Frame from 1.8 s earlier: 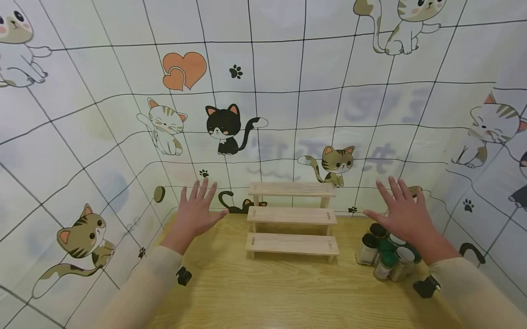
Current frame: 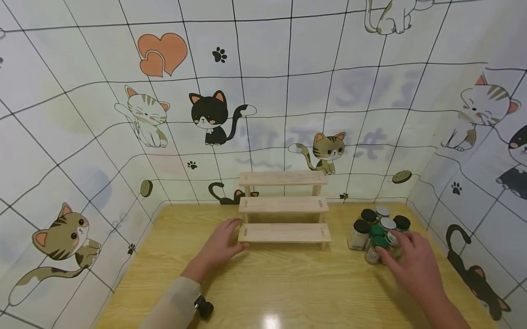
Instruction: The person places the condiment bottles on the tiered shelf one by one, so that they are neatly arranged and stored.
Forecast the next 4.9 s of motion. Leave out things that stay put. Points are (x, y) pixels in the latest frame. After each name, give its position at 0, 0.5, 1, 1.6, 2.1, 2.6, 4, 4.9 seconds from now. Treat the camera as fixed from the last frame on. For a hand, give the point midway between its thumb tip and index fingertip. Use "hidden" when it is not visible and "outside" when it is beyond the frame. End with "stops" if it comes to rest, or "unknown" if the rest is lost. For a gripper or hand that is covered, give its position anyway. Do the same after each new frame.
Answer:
silver-lidded jar of beige spice: (392, 242) (392, 242) (392, 242) (398, 241) (398, 224) (365, 210) (297, 179) (264, 167)
right hand: (387, 242) (390, 240) (395, 241) (405, 232) (407, 212) (373, 199) (299, 168) (264, 154)

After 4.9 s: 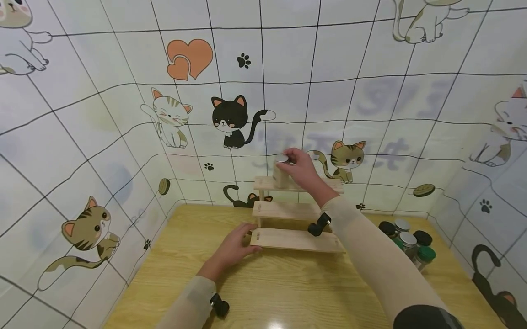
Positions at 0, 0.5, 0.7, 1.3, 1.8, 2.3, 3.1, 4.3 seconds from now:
right hand: (282, 159) (275, 158) (274, 159) (274, 159) (290, 170) (326, 197) (393, 237) (396, 258)

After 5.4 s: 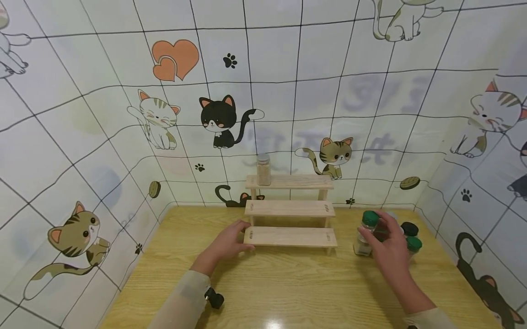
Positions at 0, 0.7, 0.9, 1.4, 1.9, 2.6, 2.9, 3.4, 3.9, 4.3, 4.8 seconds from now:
green-capped spice bottle with pale label: (367, 228) (339, 199) (331, 192) (309, 172) (295, 166) (290, 170) stops
right hand: (369, 220) (340, 191) (332, 183) (311, 165) (296, 159) (291, 162) (291, 163) (299, 166) (319, 179) (336, 192) (355, 206)

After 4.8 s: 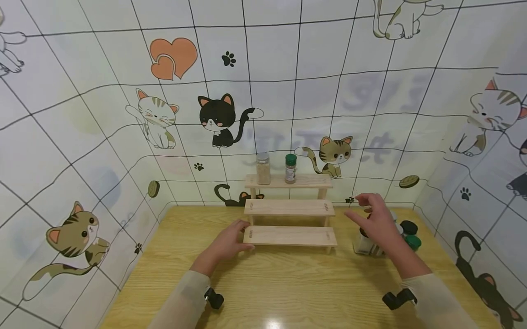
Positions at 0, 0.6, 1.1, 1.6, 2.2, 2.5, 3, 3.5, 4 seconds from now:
black-lidded jar of white seasoning: (363, 242) (363, 242) (364, 240) (365, 240) (363, 235) (362, 229) (356, 215) (344, 194) (331, 175)
right hand: (354, 205) (367, 220) (364, 231) (366, 233) (363, 225) (362, 218) (354, 206) (343, 186) (333, 165)

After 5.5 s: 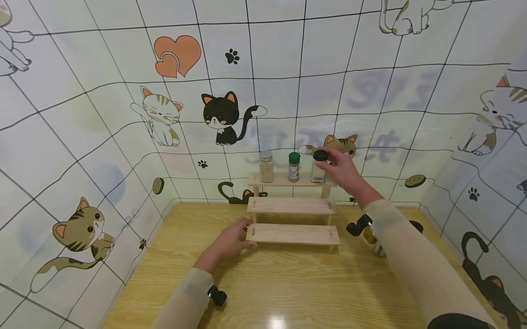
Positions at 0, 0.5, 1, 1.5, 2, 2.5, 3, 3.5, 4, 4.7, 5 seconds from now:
green-capped bottle of brown spice: (419, 248) (419, 248) (419, 248) (419, 248) (419, 248) (419, 248) (415, 248) (414, 248) (424, 239) (380, 214) (346, 206)
right hand: (320, 155) (330, 159) (353, 182) (383, 201) (405, 219) (412, 235) (417, 240) (419, 242) (428, 234) (381, 207) (347, 199)

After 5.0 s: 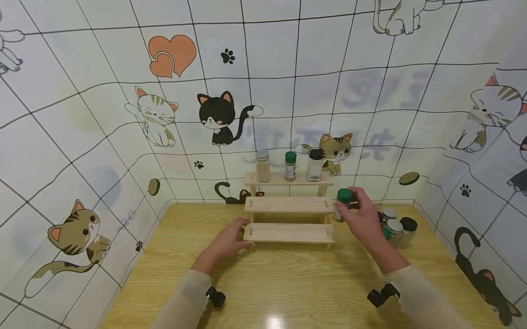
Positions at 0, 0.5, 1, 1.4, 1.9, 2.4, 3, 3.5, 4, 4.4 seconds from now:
green-capped bottle of brown spice: (342, 204) (295, 195) (271, 191) (264, 192) stops
right hand: (343, 197) (296, 188) (272, 186) (263, 188) (262, 189) (276, 192) (319, 207) (371, 218) (385, 232) (384, 234)

